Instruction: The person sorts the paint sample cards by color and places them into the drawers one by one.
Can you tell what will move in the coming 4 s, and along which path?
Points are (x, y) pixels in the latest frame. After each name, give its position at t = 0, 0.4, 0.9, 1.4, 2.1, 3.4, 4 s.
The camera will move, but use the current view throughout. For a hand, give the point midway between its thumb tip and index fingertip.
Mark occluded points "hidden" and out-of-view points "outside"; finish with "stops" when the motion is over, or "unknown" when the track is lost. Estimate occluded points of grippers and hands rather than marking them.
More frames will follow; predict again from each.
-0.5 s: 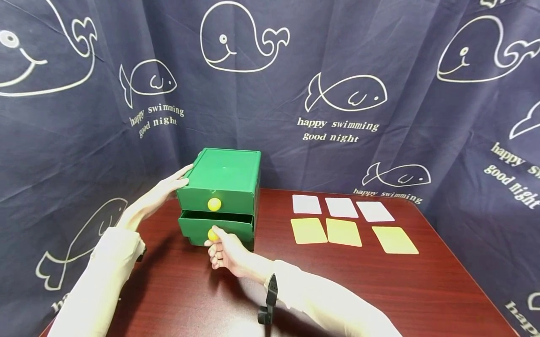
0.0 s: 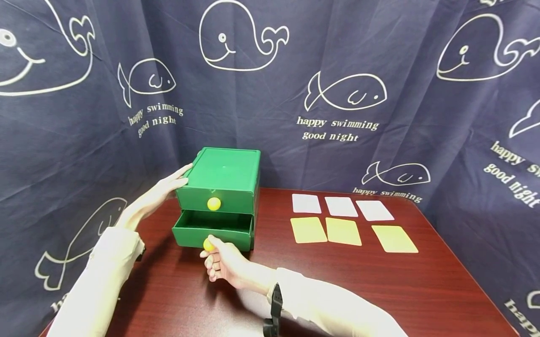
green middle drawer with yellow knob: (214, 231) (212, 236) (210, 241) stops
right hand: (208, 248) (204, 258) (199, 271) (197, 279) (261, 273) (307, 234) (305, 229)

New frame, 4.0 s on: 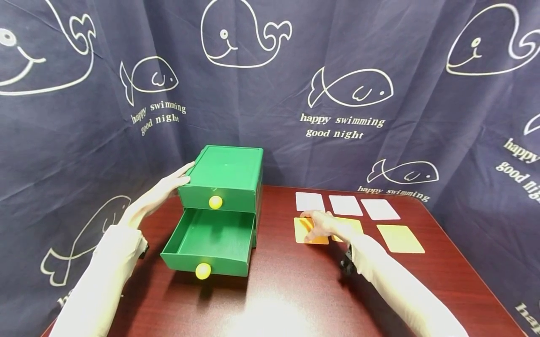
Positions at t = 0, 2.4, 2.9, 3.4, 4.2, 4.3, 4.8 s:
yellow paint sample card: (310, 230) (304, 226) hidden hidden (221, 237) (221, 237) (216, 240)

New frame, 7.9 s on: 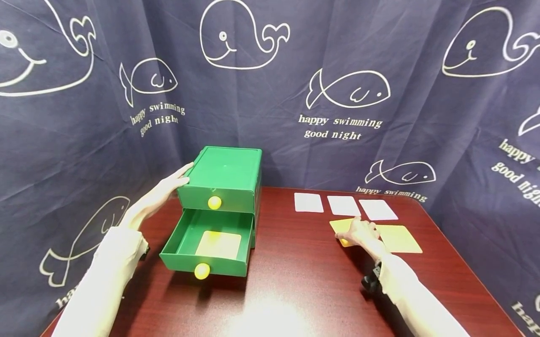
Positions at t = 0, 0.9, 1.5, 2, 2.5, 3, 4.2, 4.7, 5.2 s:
yellow paint sample card: (348, 231) (331, 226) (308, 221) (283, 226) (262, 232) (243, 235) (216, 234) (229, 241) (229, 241)
right hand: (353, 232) (338, 226) (316, 222) (280, 269) (267, 237) (250, 238) (225, 237) (265, 226) (355, 207)

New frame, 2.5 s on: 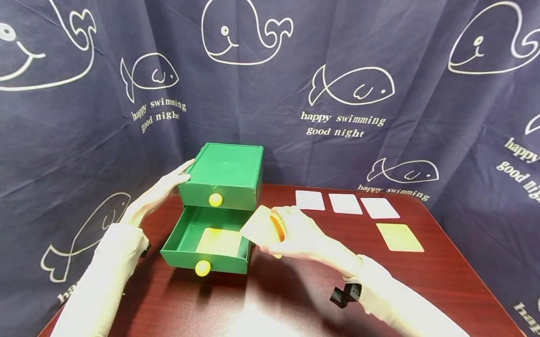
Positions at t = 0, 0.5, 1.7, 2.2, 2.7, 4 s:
yellow paint sample card: (263, 230) (244, 233) (217, 232) (230, 239) stops
right hand: (268, 235) (251, 236) (226, 234) (267, 224) (357, 205) (396, 230)

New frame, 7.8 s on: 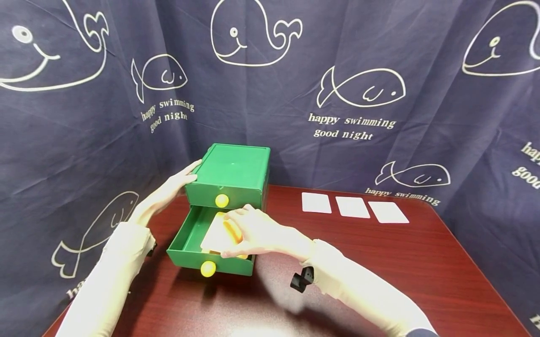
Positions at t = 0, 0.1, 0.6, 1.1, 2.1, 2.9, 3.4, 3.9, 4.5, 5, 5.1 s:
green middle drawer with yellow knob: (215, 242) (215, 242) (215, 242) (215, 242) (216, 241) (222, 230) (225, 222) stops

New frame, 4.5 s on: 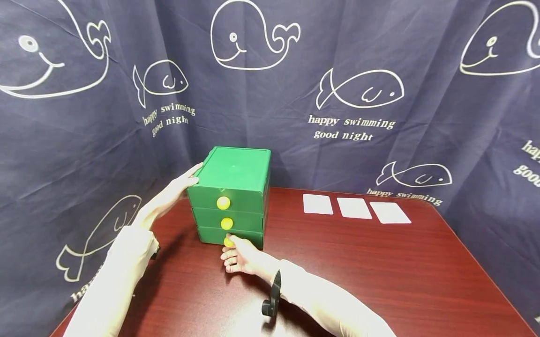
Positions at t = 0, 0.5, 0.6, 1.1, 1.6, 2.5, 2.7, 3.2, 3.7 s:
green bottom drawer with yellow knob: (230, 237) (230, 237) (230, 238) (229, 242) (226, 247) (224, 255) stops
right hand: (227, 244) (227, 245) (226, 246) (224, 254) (221, 264) (216, 282) (215, 286) (212, 292) (220, 311)

